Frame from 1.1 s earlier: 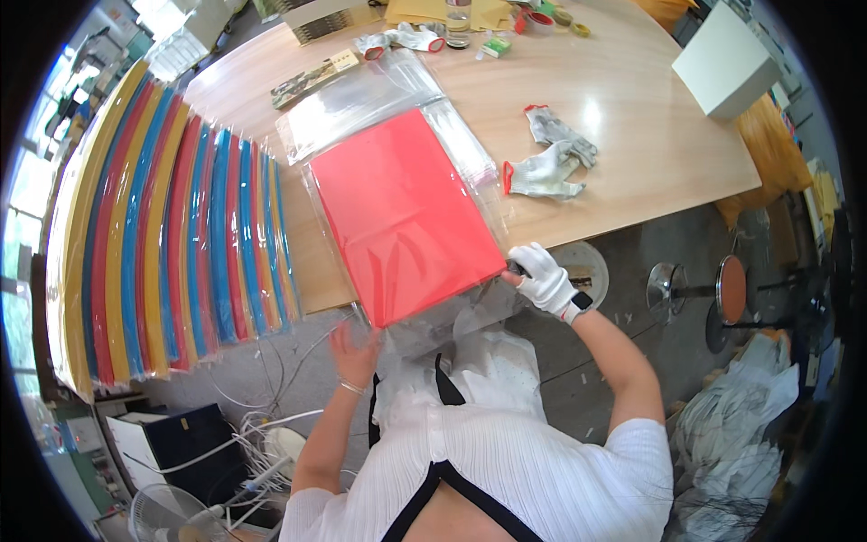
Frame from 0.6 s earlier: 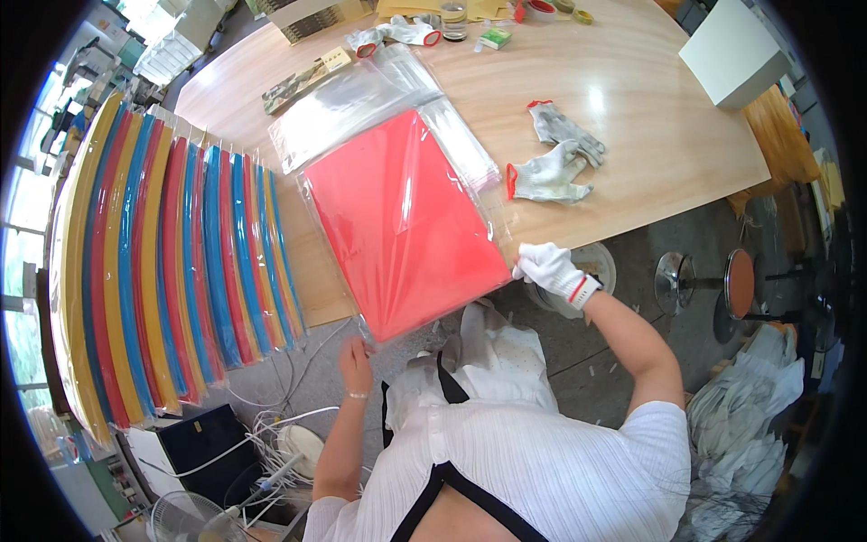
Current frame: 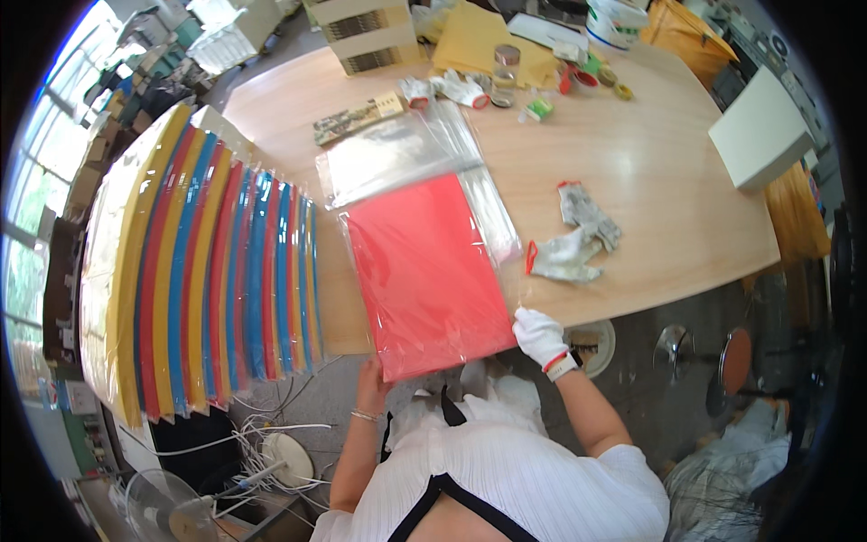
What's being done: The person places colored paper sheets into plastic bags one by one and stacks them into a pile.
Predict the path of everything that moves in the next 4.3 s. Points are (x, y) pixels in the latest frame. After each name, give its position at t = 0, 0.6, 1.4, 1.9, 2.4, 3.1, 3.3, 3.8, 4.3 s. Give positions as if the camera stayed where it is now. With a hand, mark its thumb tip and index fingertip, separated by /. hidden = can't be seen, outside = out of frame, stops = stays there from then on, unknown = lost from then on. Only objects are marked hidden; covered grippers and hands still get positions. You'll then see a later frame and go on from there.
red paper in clear plastic bag: (425, 276) (427, 255) (100, 285) (118, 269) (108, 261) stops
stack of clear plastic bags: (420, 165) (420, 165) (420, 165) (420, 165) (420, 165) (420, 165) (425, 185) (428, 205) (433, 220)
left hand: (380, 359)/(385, 359) (392, 272)/(386, 271) (70, 353)/(74, 341) (77, 361)/(85, 342) (99, 412)/(93, 406) (349, 250)/(341, 246) (358, 212)/(353, 209) (356, 247)/(355, 244) (364, 248)/(357, 248)
right hand: (517, 321)/(520, 320) (486, 289)/(482, 275) (128, 287)/(123, 280) (182, 72)/(184, 86) (247, 58)/(247, 63) (475, 178)/(480, 175) (480, 171)/(486, 180) (496, 205)/(501, 209) (486, 217)/(495, 204)

